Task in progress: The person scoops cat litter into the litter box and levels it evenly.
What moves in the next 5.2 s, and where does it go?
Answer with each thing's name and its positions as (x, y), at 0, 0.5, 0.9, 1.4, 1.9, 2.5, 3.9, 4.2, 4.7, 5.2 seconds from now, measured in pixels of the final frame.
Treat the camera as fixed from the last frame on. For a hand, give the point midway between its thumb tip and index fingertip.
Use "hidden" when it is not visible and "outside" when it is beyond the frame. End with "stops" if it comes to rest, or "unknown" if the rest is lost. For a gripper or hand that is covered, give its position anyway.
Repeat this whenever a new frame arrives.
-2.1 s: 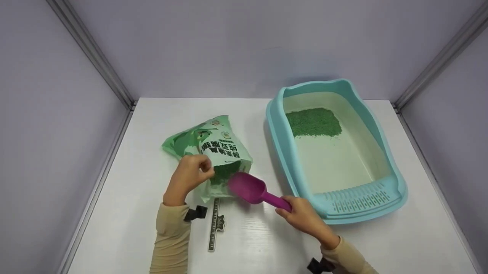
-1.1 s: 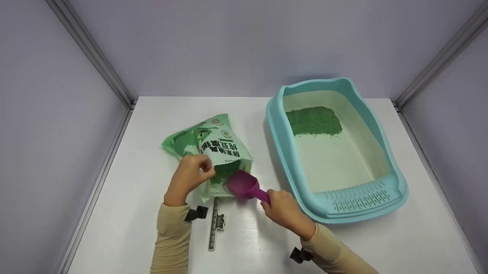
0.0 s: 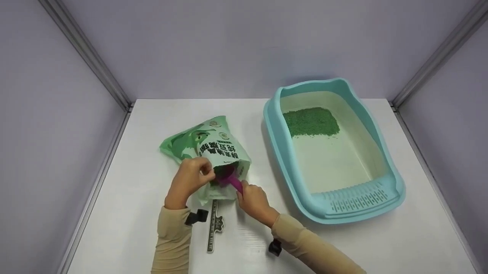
magenta plastic scoop: (229, 177) (234, 182) (235, 182) (237, 183) (239, 184) (240, 186) (247, 191) (247, 192) (250, 193) (253, 192)
right hand: (241, 189) (248, 199) (250, 200) (254, 201) (257, 202) (260, 205) (275, 213) (276, 213) (281, 213) (284, 213)

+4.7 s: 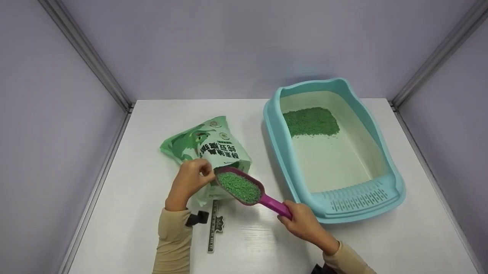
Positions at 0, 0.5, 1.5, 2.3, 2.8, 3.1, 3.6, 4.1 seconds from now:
magenta plastic scoop: (250, 193) (253, 192) (261, 189) (279, 177) (296, 170) (303, 167) (314, 159) (325, 152)
right hand: (282, 213) (285, 213) (293, 212) (309, 204) (322, 197) (327, 193) (338, 187) (347, 178)

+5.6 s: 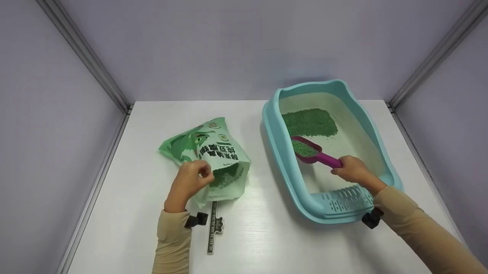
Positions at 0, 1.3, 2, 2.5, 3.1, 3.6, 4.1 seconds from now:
magenta plastic scoop: (314, 154) (305, 154) (306, 151) (317, 145) (335, 142) (351, 141) (354, 136)
right hand: (333, 170) (320, 165) (322, 159) (330, 153) (349, 151) (364, 148) (364, 147)

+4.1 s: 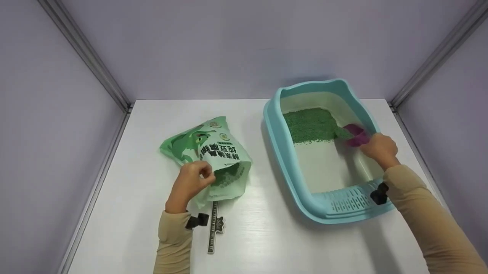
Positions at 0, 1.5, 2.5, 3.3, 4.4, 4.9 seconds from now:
magenta plastic scoop: (356, 136) (328, 126) (336, 123) (332, 130) (321, 125) (292, 129)
right hand: (366, 147) (349, 139) (342, 140) (335, 148) (324, 143) (301, 142)

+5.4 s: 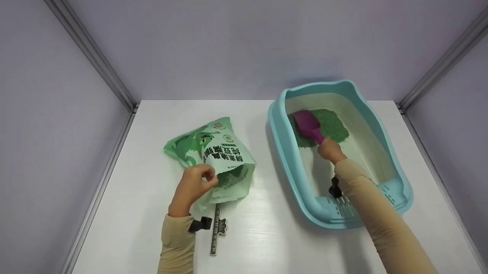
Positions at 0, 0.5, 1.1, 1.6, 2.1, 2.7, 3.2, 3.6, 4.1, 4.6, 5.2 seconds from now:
magenta plastic scoop: (310, 128) (307, 129) (309, 129) (298, 130) (298, 133) (319, 128) (316, 128) (315, 131) (318, 135) (316, 143) (311, 155)
right hand: (322, 144) (317, 145) (319, 147) (308, 146) (309, 153) (330, 148) (325, 151) (330, 156) (333, 163) (335, 172) (332, 184)

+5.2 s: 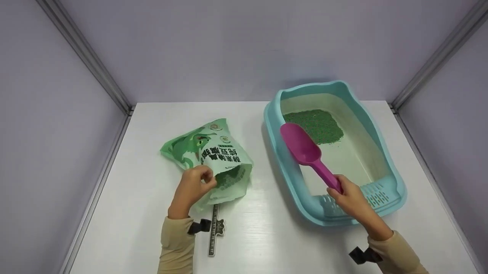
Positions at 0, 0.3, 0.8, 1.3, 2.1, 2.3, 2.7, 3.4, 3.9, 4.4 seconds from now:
magenta plastic scoop: (307, 154) (298, 164) (286, 183) (273, 203) (264, 225) (264, 222) (265, 223) stops
left hand: (212, 179) (212, 179) (212, 179) (212, 179) (213, 180) (213, 179) (215, 178) (214, 181) (207, 184) (198, 186)
right hand: (328, 182) (323, 191) (313, 206) (304, 222) (296, 239) (296, 237) (297, 236) (291, 233) (276, 222) (260, 198)

